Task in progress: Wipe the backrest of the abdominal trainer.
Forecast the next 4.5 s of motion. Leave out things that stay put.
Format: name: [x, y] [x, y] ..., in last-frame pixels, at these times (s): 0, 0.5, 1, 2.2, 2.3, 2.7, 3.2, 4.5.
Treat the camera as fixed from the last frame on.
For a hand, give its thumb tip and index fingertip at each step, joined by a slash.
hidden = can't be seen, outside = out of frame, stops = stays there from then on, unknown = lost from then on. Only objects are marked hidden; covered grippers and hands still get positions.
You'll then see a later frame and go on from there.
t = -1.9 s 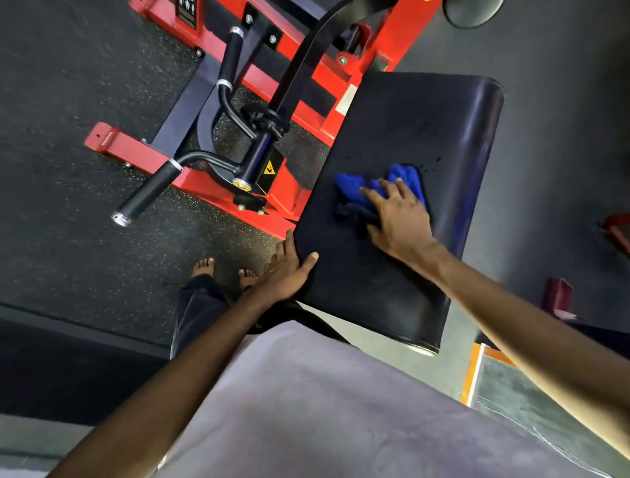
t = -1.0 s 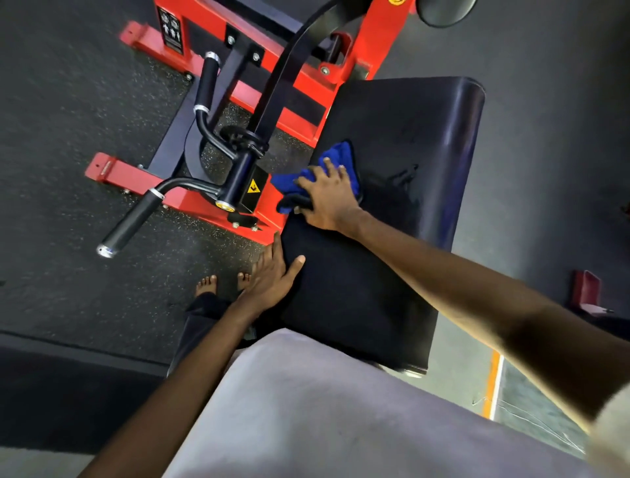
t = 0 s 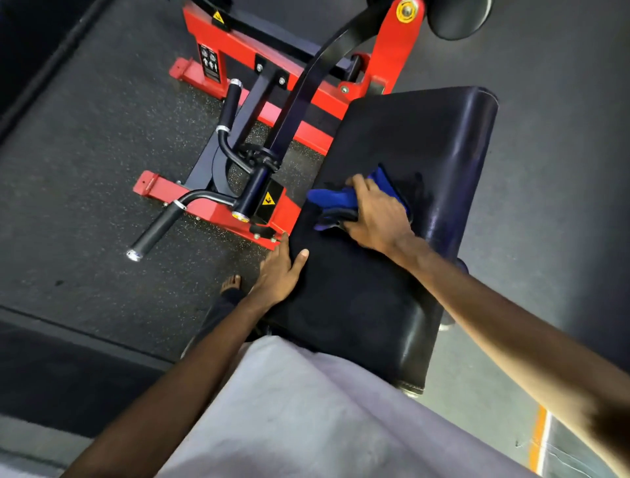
blue and black cloth: [354, 200] [328, 173] [315, 184] [389, 133] [397, 127] [340, 126] [324, 134] [362, 97]
left hand: [305, 252]/[284, 234] [304, 254]/[284, 234] [301, 250]/[284, 230] [312, 222]/[301, 202] [313, 221]/[304, 201] [318, 211]/[304, 195] [320, 209]/[306, 192] [339, 180]/[321, 165]
right hand: [339, 215]/[350, 185] [326, 181]/[334, 172] [314, 205]/[315, 185] [383, 153]/[390, 143] [389, 146]/[399, 136] [336, 152]/[339, 140] [325, 148]/[322, 142] [345, 132]/[355, 120]

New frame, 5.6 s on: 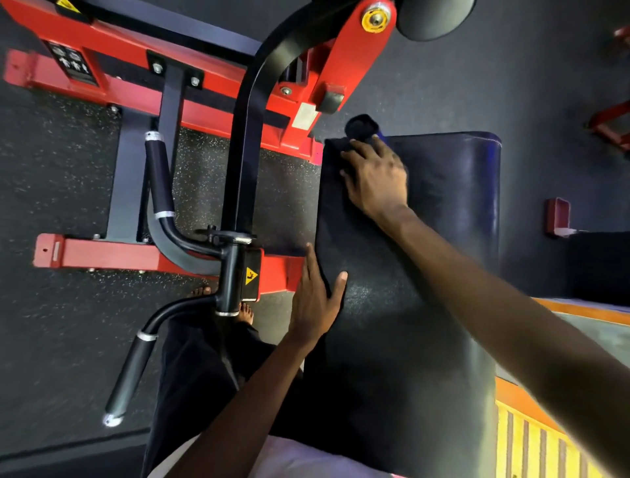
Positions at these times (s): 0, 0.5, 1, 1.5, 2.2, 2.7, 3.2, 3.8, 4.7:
blue and black cloth: [360, 136] [303, 253] [316, 207] [356, 144] [332, 146] [397, 150] [374, 136] [450, 194] [439, 176]
left hand: [342, 274]/[307, 250] [324, 326]/[301, 303] [330, 296]/[312, 270] [343, 246]/[321, 217] [343, 245]/[322, 218] stops
right hand: [347, 174]/[349, 160] [317, 287]/[309, 278] [327, 227]/[313, 210] [351, 177]/[351, 161] [342, 176]/[331, 166] [397, 194]/[391, 176] [353, 193]/[362, 158] [437, 239]/[440, 212] [423, 219]/[430, 186]

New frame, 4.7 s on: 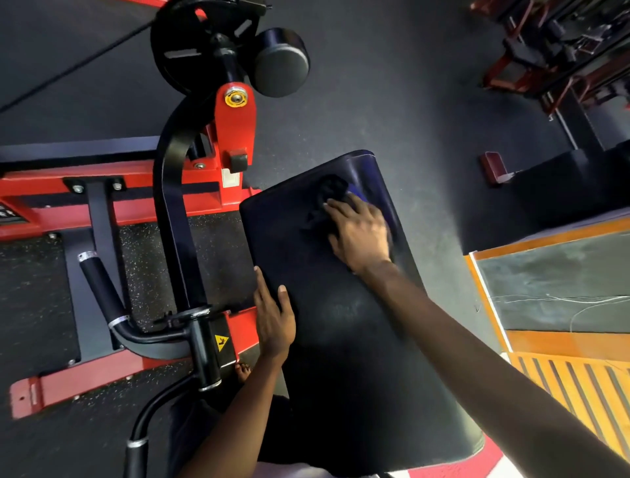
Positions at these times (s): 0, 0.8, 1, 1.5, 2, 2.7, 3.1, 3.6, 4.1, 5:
blue and black cloth: [333, 199] [371, 237] [382, 272] [408, 326] [427, 401] outside outside outside outside [448, 448]
left hand: [282, 286]/[259, 269] [282, 287]/[259, 270] [291, 297]/[264, 281] [306, 322]/[275, 303] [349, 340]/[349, 303] [437, 403]/[455, 370] [442, 404]/[456, 368] [443, 406]/[454, 365] [444, 406]/[455, 367] [472, 422]/[469, 395]
right hand: [335, 238]/[330, 209] [365, 270]/[366, 242] [379, 305]/[383, 274] [403, 366]/[413, 336] [408, 436]/[435, 409] outside/[385, 474] outside outside/[400, 473] outside [475, 449]/[466, 432]

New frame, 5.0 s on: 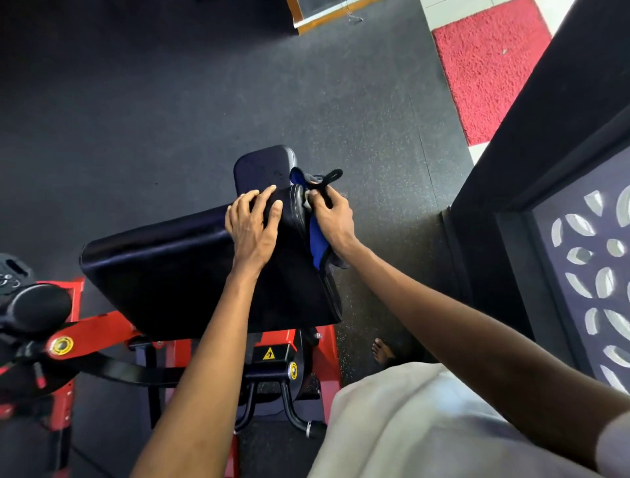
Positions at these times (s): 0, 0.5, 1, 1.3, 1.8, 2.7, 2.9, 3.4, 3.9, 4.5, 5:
blue and black cloth: [315, 215] [322, 215] [332, 227] [329, 220] [309, 189] [241, 191] [231, 190] [207, 207] [192, 217] [157, 226] [125, 228]
left hand: [276, 204]/[271, 189] [299, 201]/[270, 191] [300, 201]/[270, 192] [300, 201]/[270, 191] [279, 217]/[242, 223] [278, 217]/[259, 240] [275, 220]/[257, 241] [277, 223]/[258, 243] [266, 221]/[258, 242] [251, 207]/[251, 244] [250, 215]/[247, 239]
right hand: [312, 193]/[311, 190] [320, 193]/[316, 198] [331, 200]/[329, 206] [326, 193]/[324, 199] [293, 179]/[300, 190] [242, 202]/[240, 208] [254, 201]/[247, 207] [231, 213]/[223, 217] [204, 220]/[180, 233] [155, 230]/[140, 242] [142, 229]/[124, 240]

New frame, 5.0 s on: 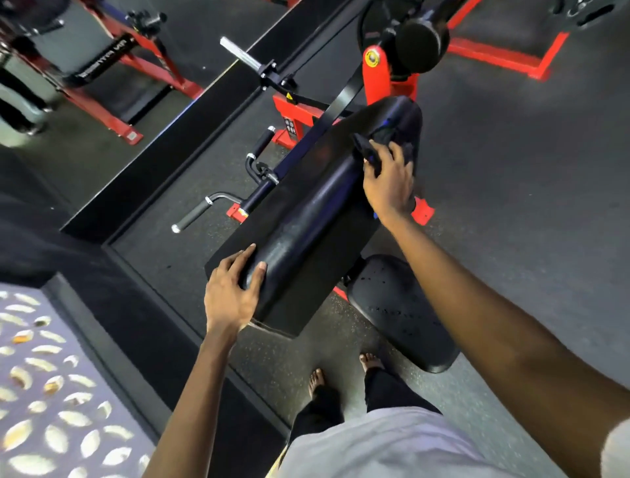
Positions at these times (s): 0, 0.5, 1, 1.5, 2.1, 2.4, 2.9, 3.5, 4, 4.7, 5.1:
blue and black cloth: [382, 150] [277, 276] [260, 322] [267, 326] [293, 313] [300, 321] [311, 307] [322, 289] [313, 300] [322, 289] [330, 283]
left hand: [260, 263]/[253, 245] [244, 278]/[248, 256] [241, 283]/[249, 255] [247, 278]/[248, 252] [250, 278]/[248, 252] [253, 274]/[250, 247] stops
right hand: [368, 165]/[371, 144] [268, 317]/[273, 278] [251, 352]/[257, 320] [265, 338]/[270, 327] [291, 313]/[306, 303] [312, 296]/[322, 295] [307, 309]/[329, 295] [320, 283]/[331, 286] [323, 281]/[334, 284] [315, 280]/[336, 276] [340, 276]/[333, 274]

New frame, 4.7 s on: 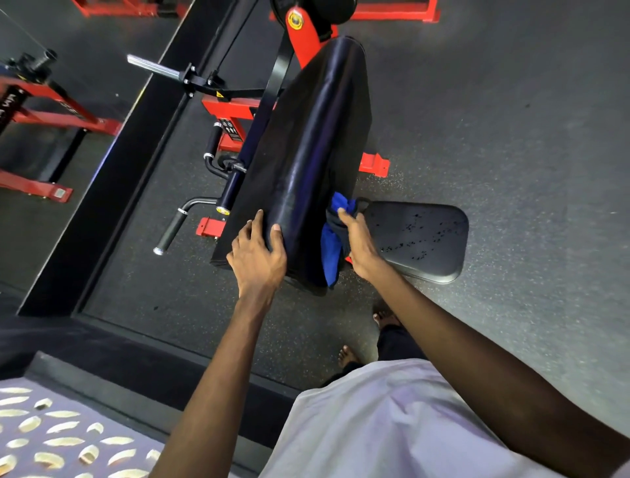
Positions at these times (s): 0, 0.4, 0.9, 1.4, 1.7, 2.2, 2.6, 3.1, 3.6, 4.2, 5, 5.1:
blue and black cloth: [336, 233] [342, 221] [334, 222] [332, 229] [338, 235] [341, 249] [335, 203] [332, 189] [336, 190] [344, 229] [349, 175] [349, 180]
left hand: [275, 226]/[259, 213] [274, 227]/[258, 213] [273, 226]/[258, 213] [273, 225]/[259, 211] [287, 214]/[271, 196] [307, 205]/[286, 178] [301, 199]/[283, 178] [296, 196]/[283, 177] [306, 199]/[281, 178] [317, 179]/[286, 154] [321, 159]/[288, 143] [318, 152]/[287, 144]
right hand: [328, 223]/[343, 218] [350, 210]/[342, 212] [315, 229]/[337, 218] [322, 222]/[335, 215] [335, 216]/[344, 215] [345, 219]/[354, 214] [332, 196]/[337, 193] [325, 187]/[328, 177] [331, 172]/[336, 169] [352, 192]/[356, 196] [353, 140]/[354, 148] [354, 145]/[356, 151]

